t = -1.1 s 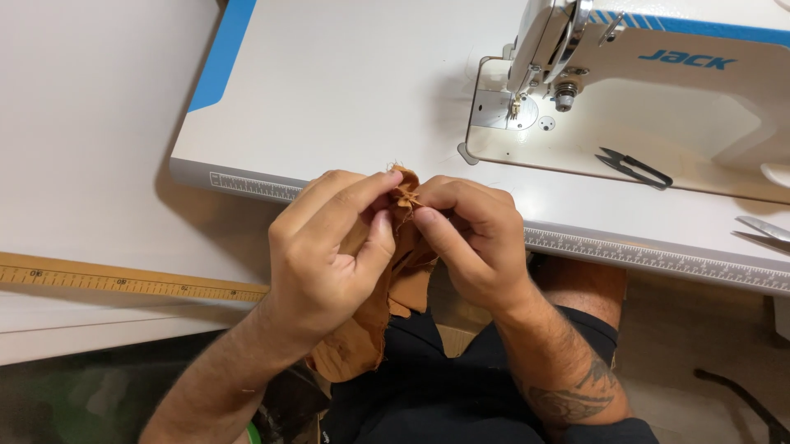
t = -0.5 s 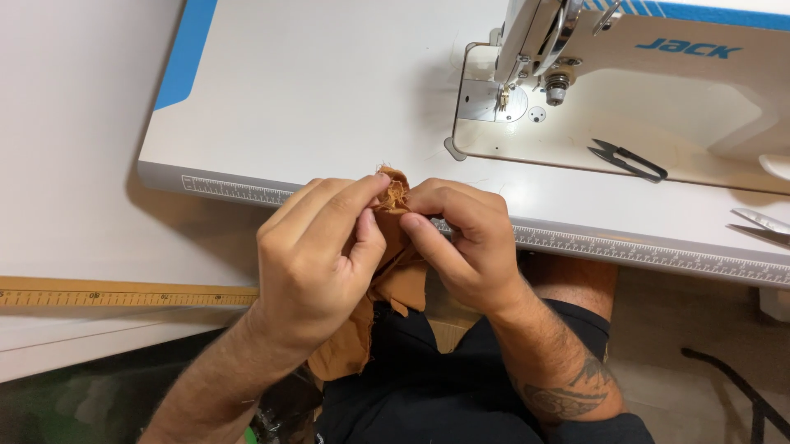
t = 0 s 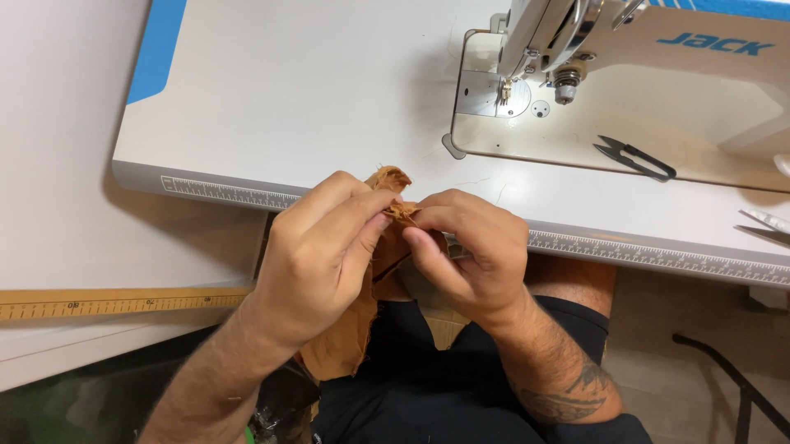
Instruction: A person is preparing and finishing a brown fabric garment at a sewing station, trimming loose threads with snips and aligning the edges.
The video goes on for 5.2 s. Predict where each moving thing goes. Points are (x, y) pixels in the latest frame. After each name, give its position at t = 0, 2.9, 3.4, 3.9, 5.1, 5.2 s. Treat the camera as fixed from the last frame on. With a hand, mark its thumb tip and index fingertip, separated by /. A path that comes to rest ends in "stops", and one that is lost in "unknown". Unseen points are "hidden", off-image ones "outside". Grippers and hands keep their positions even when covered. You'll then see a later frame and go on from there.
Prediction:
brown fabric garment: (368, 286) outside outside (87, 342) (411, 205) (413, 199)
right hand: (409, 225)/(412, 225) (157, 274)/(141, 277) (214, 265)/(210, 258) (161, 382)/(164, 368) (530, 134)/(547, 156) (534, 132)/(541, 127)

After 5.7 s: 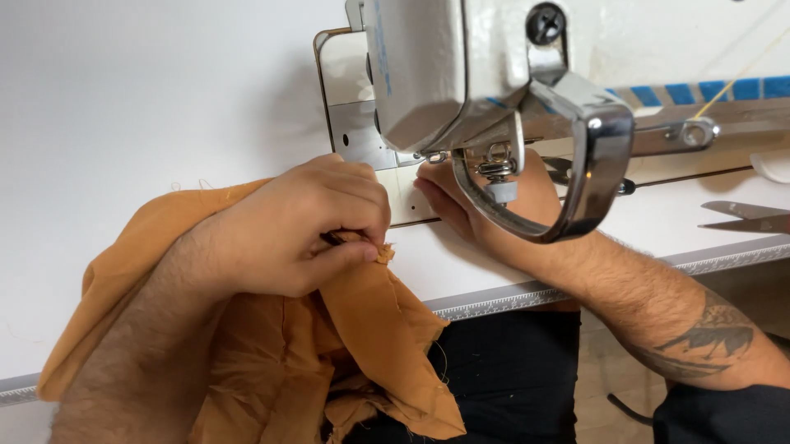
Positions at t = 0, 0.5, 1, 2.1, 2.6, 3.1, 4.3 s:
brown fabric garment: (290, 339) (268, 324) (274, 318) (287, 315) (301, 313) (303, 305) (288, 271)
left hand: (383, 246)/(368, 259) (318, 194)/(320, 210) (339, 177)/(344, 185) (368, 169)/(362, 167) (370, 139)/(374, 166) (375, 123)/(355, 152) (334, 333)/(282, 290)
right hand: (426, 179)/(443, 181) (474, 142)/(478, 140) (496, 138)/(500, 152) (407, 231)/(400, 203) (423, 225)/(410, 179) (421, 227)/(408, 169) (423, 318)/(429, 295)

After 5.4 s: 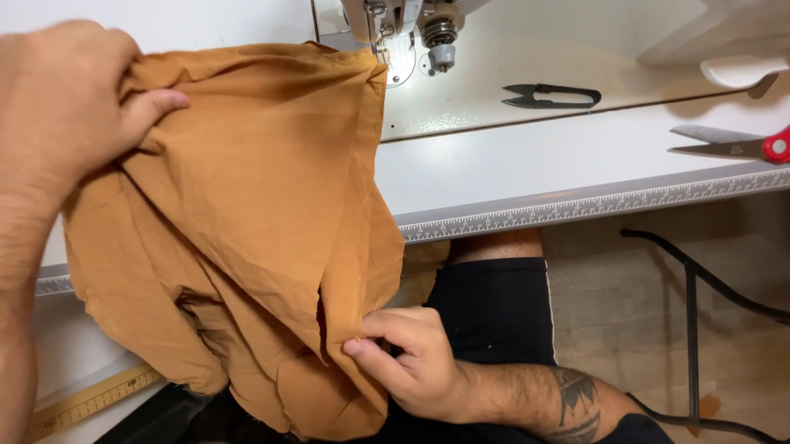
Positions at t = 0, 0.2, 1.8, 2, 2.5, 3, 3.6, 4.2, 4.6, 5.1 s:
brown fabric garment: (253, 222) (259, 217) (266, 254) (331, 249) (356, 250) (376, 229) (300, 203) (305, 244) (301, 203) (308, 186)
left hand: (184, 92)/(114, 78) (198, 101)/(147, 68) (13, 387)/(48, 351) (131, 337)/(147, 313) (310, 175)/(275, 114) (361, 186)/(380, 142) (244, 118)/(236, 86) (350, 120)/(374, 107) (363, 82)/(368, 77) (357, 77)/(353, 75)
right hand: (354, 341)/(350, 338) (363, 318)/(364, 309) (353, 290)/(344, 288) (388, 296)/(372, 281) (437, 296)/(395, 261) (426, 302)/(374, 265) (364, 296)/(334, 272) (363, 281)/(351, 282) (419, 180)/(419, 157) (415, 125)/(395, 103)

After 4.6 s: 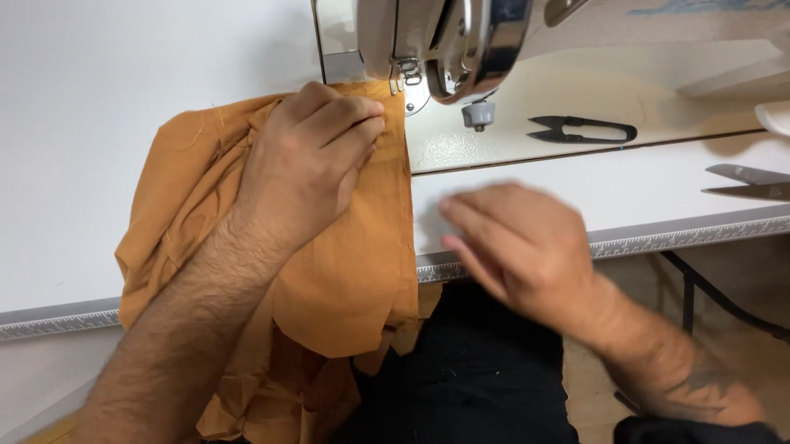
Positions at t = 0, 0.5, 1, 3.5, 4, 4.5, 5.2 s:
brown fabric garment: (302, 265) (311, 246) (308, 245) (297, 265) (284, 274) (292, 274) (284, 284)
left hand: (373, 127)/(380, 123) (366, 120)/(362, 119) (345, 111)/(344, 122) (383, 173)/(381, 125) (385, 173)/(383, 135) (384, 175)/(356, 180) (374, 185)/(384, 197)
right hand: (435, 239)/(436, 215) (431, 176)/(409, 152) (434, 166)/(400, 139) unknown

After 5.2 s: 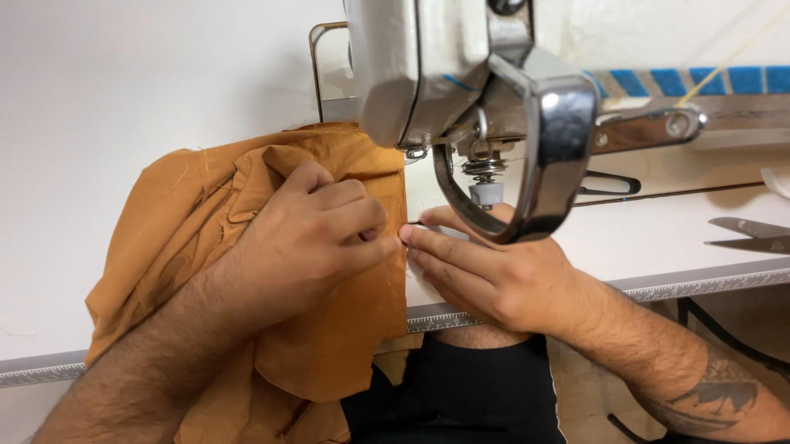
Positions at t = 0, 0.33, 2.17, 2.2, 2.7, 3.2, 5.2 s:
left hand: (381, 226)/(392, 238) (381, 240)/(377, 255) (399, 233)/(396, 179) (399, 233)/(396, 178) (399, 236)/(393, 174) (402, 241)/(393, 178) (409, 239)/(395, 164)
right hand: (438, 240)/(420, 230) (420, 253)/(410, 220) unknown

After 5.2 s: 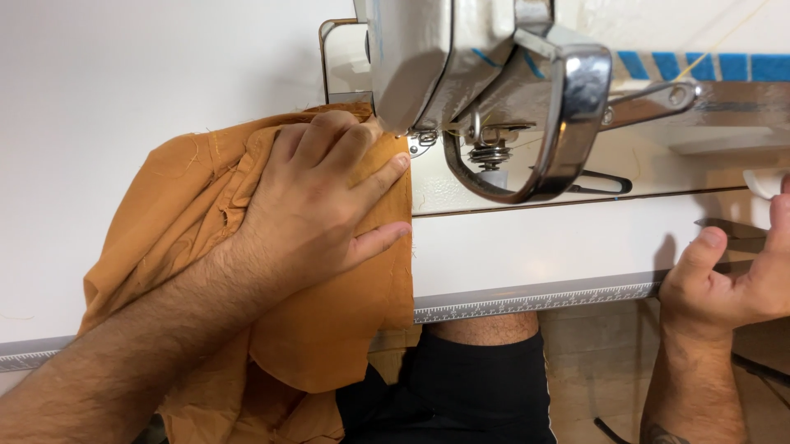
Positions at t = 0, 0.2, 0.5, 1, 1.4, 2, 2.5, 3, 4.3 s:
brown fabric garment: (284, 308) (285, 305) (285, 303) (286, 300) (255, 200) (280, 291) (301, 322) (304, 305) (306, 314)
left hand: (409, 233)/(398, 160) (410, 232)/(399, 162) (408, 236)/(398, 167) (409, 232)/(400, 162) (370, 274)/(363, 240) (377, 374)/(377, 375) (442, 416)/(440, 407) (427, 393)/(423, 390) (433, 410)/(435, 388)

